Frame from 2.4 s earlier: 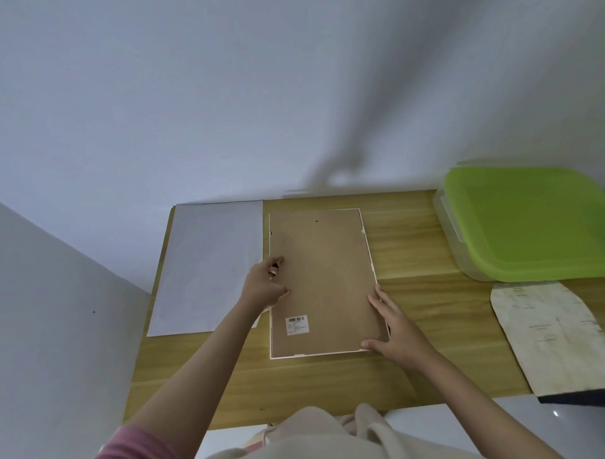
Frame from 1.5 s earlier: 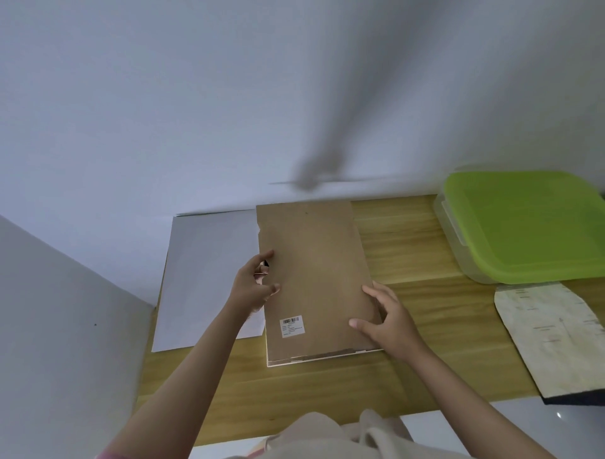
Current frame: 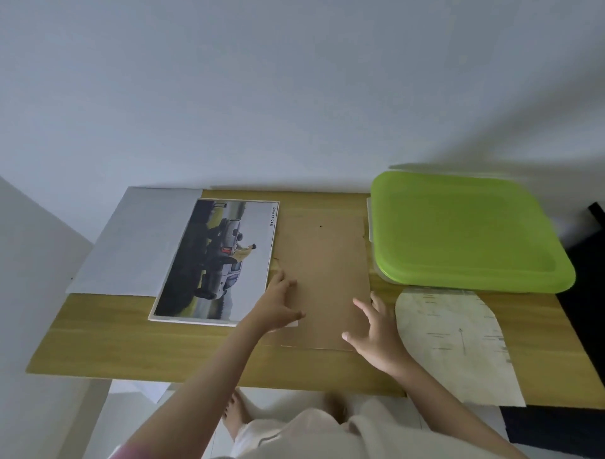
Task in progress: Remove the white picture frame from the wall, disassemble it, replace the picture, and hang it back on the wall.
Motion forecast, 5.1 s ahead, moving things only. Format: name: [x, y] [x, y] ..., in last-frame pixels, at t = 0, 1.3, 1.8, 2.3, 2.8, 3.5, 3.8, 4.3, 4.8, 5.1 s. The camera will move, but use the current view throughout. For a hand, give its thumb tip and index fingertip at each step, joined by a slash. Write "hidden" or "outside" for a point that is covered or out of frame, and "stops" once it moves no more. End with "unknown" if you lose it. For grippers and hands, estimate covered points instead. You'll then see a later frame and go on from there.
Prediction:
picture of a man and car: [221, 258] [214, 259] [216, 258] [210, 252] [208, 251] [202, 227] [204, 223] [312, 293] [466, 371] [483, 364]
left hand: [304, 313]/[295, 278] [177, 305]/[178, 271] [174, 305]/[181, 269] [177, 305]/[182, 268] [178, 307]/[183, 268] [166, 284]/[168, 261] [157, 264]/[160, 246] [251, 263]/[253, 256] [386, 324]/[391, 306] [392, 326]/[391, 302]
right hand: [342, 331]/[352, 297] [250, 237]/[263, 215] [244, 235]/[265, 205] [249, 244]/[262, 217] [265, 225]/[260, 218] [274, 212]/[270, 199] [294, 217]/[293, 193] [422, 324]/[433, 302] [564, 431]/[587, 415] [554, 408]/[575, 394]

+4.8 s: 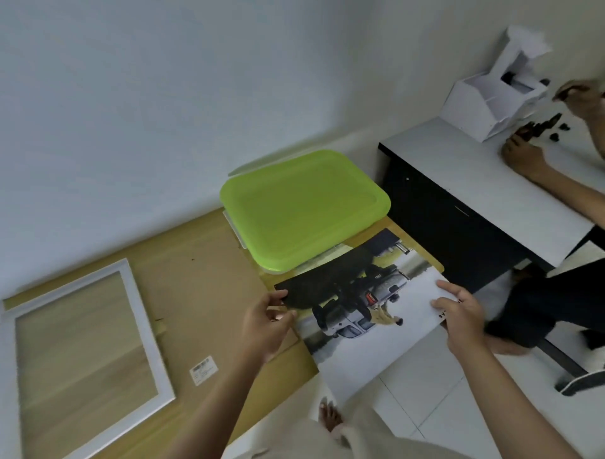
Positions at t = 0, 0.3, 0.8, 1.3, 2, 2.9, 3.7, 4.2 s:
picture of a man and car: [361, 308] [363, 297] [352, 290] [350, 288] [295, 281] stops
white Document Frame A4 sheet: [8, 388] [8, 388] [8, 388] [8, 388] [8, 388] [7, 408] outside outside
left hand: [294, 311]/[289, 294] [300, 309]/[291, 289] [300, 299]/[277, 278] [295, 297]/[282, 279] [19, 433]/[11, 420] outside outside outside
right hand: [430, 303]/[434, 284] [420, 292]/[425, 275] [404, 284]/[409, 269] [401, 283]/[407, 268] [138, 349]/[129, 340] outside outside outside

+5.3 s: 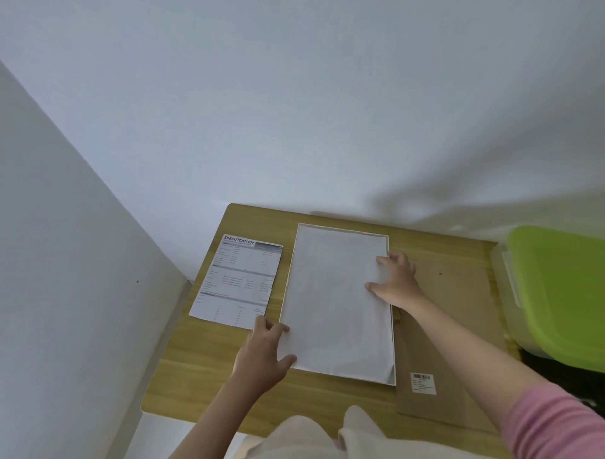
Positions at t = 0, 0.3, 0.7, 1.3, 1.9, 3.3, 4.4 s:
large brown backing board: [449, 341] [449, 341] [449, 341] [449, 341] [457, 340] [338, 298] [339, 297]
left hand: [299, 353]/[289, 323] [299, 352]/[288, 322] [330, 353]/[326, 329] [409, 420]/[401, 401] [428, 415]/[425, 397] [292, 358]/[284, 328] [287, 355]/[288, 329]
right hand: [366, 283]/[377, 259] [370, 279]/[379, 256] [416, 302]/[422, 282] [500, 403]/[505, 378] [514, 396]/[521, 370] [377, 344]/[390, 323] [375, 363]/[384, 328]

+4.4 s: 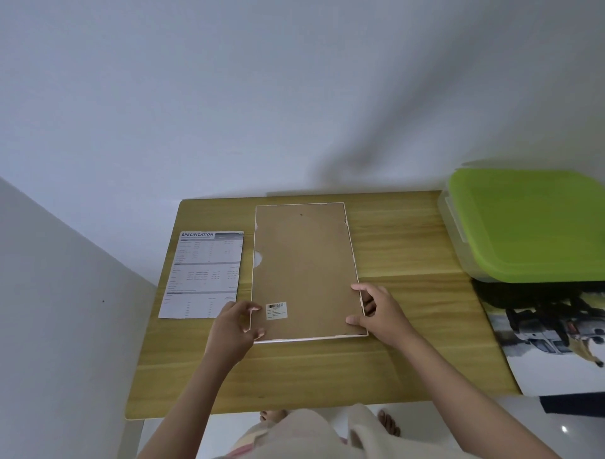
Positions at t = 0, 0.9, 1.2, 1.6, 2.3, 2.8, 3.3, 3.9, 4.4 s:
large brown backing board: [305, 269] [306, 274] [307, 276] [308, 276] [322, 244] [277, 251] hidden hidden hidden
large white picture frame: [305, 272] [304, 274] [306, 272] [308, 271] [318, 242] [264, 226] [270, 222] [275, 183] [341, 106]
white Document Frame A4 sheet: hidden hidden hidden hidden hidden hidden hidden [274, 183] [341, 105]
left hand: [264, 333]/[260, 309] [273, 302]/[265, 258] [275, 285]/[267, 237] [271, 281]/[266, 241] [264, 239]/[264, 201] [268, 227]/[273, 185] [291, 244]/[280, 180] [244, 166]/[233, 135] [247, 86]/[254, 33]
right hand: [347, 320]/[350, 287] [334, 272]/[341, 247] [325, 238]/[335, 217] [328, 228]/[342, 211] [353, 189]/[372, 166] [289, 175]/[306, 122] [304, 160]/[308, 118] [359, 148]/[356, 100] [491, 9]/outside

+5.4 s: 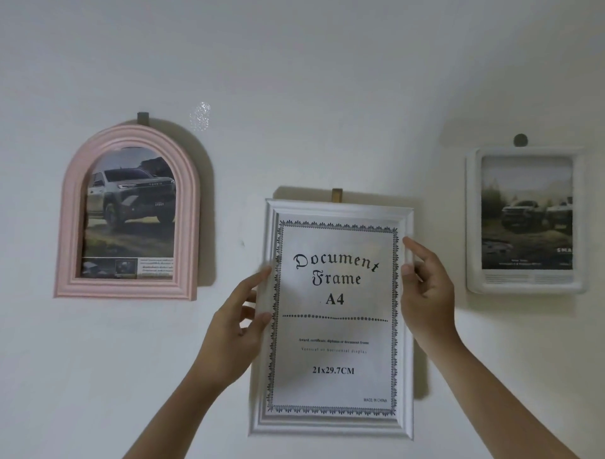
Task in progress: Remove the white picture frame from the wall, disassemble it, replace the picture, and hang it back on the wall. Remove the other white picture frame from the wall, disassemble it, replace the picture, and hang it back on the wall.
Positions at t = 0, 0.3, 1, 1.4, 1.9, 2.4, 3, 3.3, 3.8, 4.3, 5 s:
small white rounded picture frame: [527, 221] [527, 221] [527, 221] [527, 221] [527, 221] [527, 221] [525, 218] [515, 289] outside outside outside
left hand: [270, 311]/[271, 269] [270, 314]/[271, 271] [272, 319]/[268, 271] [276, 322]/[270, 275] [417, 319]/[408, 276] [496, 288]/[488, 253] [491, 267]/[495, 232] [463, 353]/[471, 309] outside outside outside
right hand: [404, 265]/[401, 237] [402, 263]/[398, 236] [401, 274]/[402, 241] [402, 281]/[407, 248] [534, 280]/[555, 250] [556, 275]/[585, 238] [556, 270]/[595, 227] [575, 333]/outside outside outside outside

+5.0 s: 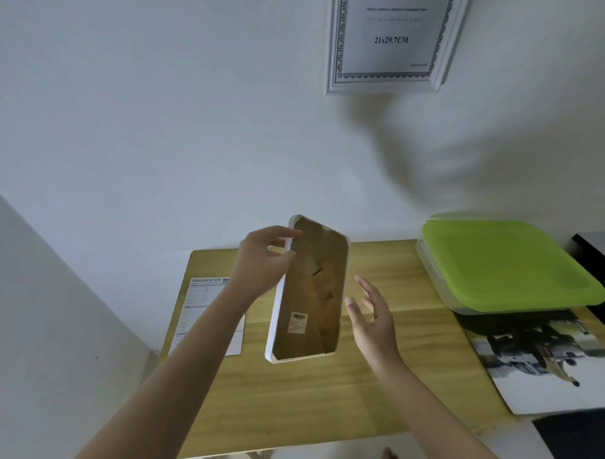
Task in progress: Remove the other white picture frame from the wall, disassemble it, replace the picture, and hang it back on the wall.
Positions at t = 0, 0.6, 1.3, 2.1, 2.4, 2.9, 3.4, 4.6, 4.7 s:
small white rounded picture frame: [308, 292] [317, 319] [315, 319] [313, 319] [314, 316] [312, 316] [313, 314] [307, 318] [307, 318]
small taped brown backing board: [311, 292] [318, 320] [315, 322] [312, 324] [312, 324] [311, 325] [311, 316] [323, 299] [345, 300]
left hand: [294, 251]/[302, 233] [288, 317]/[283, 280] [297, 357]/[282, 309] [302, 373]/[277, 313] [302, 373]/[277, 312] [302, 373]/[277, 309] [303, 372]/[282, 308] [306, 346]/[293, 293] [328, 344]/[310, 297]
right hand: [344, 297]/[353, 276] [350, 316]/[353, 292] [336, 314]/[341, 300] [328, 299]/[335, 280] [326, 302]/[335, 281] [326, 299]/[336, 279] [327, 294]/[335, 273] [355, 319]/[355, 298] [376, 319]/[376, 300]

